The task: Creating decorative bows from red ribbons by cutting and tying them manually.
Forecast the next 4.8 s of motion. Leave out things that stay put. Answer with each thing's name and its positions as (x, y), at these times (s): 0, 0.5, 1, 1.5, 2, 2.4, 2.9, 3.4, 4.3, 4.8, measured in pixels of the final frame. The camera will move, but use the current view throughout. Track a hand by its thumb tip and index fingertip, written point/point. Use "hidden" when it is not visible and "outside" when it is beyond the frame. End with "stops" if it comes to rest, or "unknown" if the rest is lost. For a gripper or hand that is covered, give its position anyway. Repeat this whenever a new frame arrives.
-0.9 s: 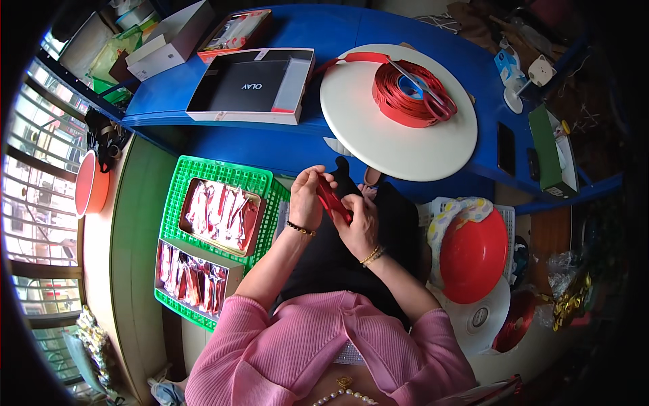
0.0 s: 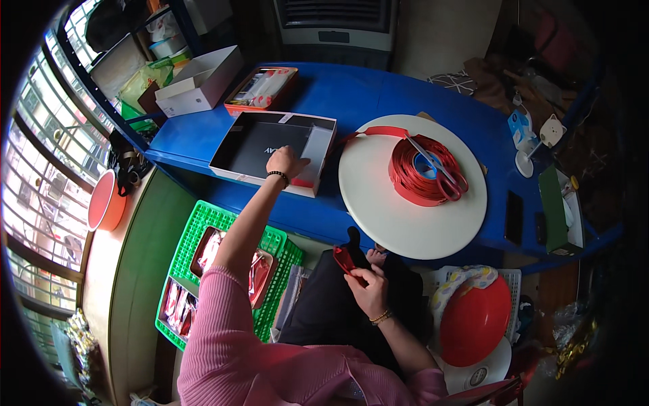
folded red ribbon bow: (347, 264) (353, 269) (364, 274) (364, 279) (365, 274) (359, 274) (358, 280) (347, 285) (338, 268) (334, 269)
clear plastic sleeve: hidden hidden (301, 144) (300, 147) (329, 215) (334, 241) (337, 248) (323, 237) (341, 273) (339, 275)
left hand: (306, 163)/(293, 161) (293, 158)/(290, 162) (294, 150)/(297, 153) (294, 151)/(300, 155) (322, 227)/(324, 233) (339, 254)/(340, 258) (361, 263)/(367, 260) (340, 252)/(347, 252) (348, 271)/(360, 278) (343, 271)/(354, 279)
right hand: (348, 275)/(353, 274) (354, 281)/(357, 281) (364, 289)/(369, 288) (366, 295)/(370, 294) (368, 288)/(374, 287) (363, 290)/(367, 290) (357, 292)/(361, 293) (358, 302)/(357, 291) (355, 297)/(352, 291) (353, 295)/(351, 288)

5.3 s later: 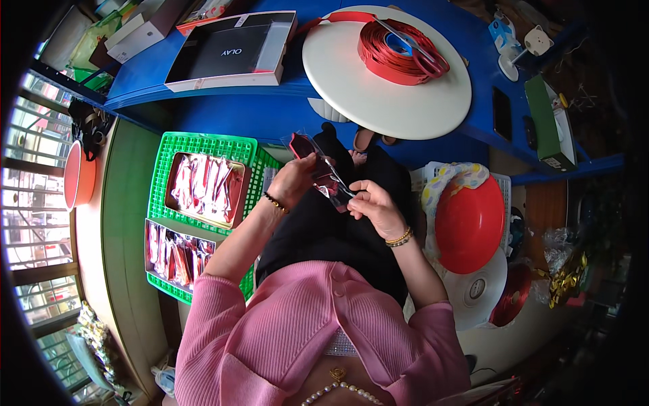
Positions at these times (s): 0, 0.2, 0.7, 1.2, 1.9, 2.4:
folded red ribbon bow: (308, 153) (311, 150) (319, 153) (322, 161) stops
left hand: (312, 154)/(329, 158) (317, 152)/(332, 159) (322, 153)/(334, 162) (320, 194)/(318, 200) stops
right hand: (352, 201)/(351, 190) (353, 194)/(350, 188) (335, 199)/(332, 199) (334, 194)/(331, 201) (335, 205)/(336, 205) (323, 220)/(329, 210)

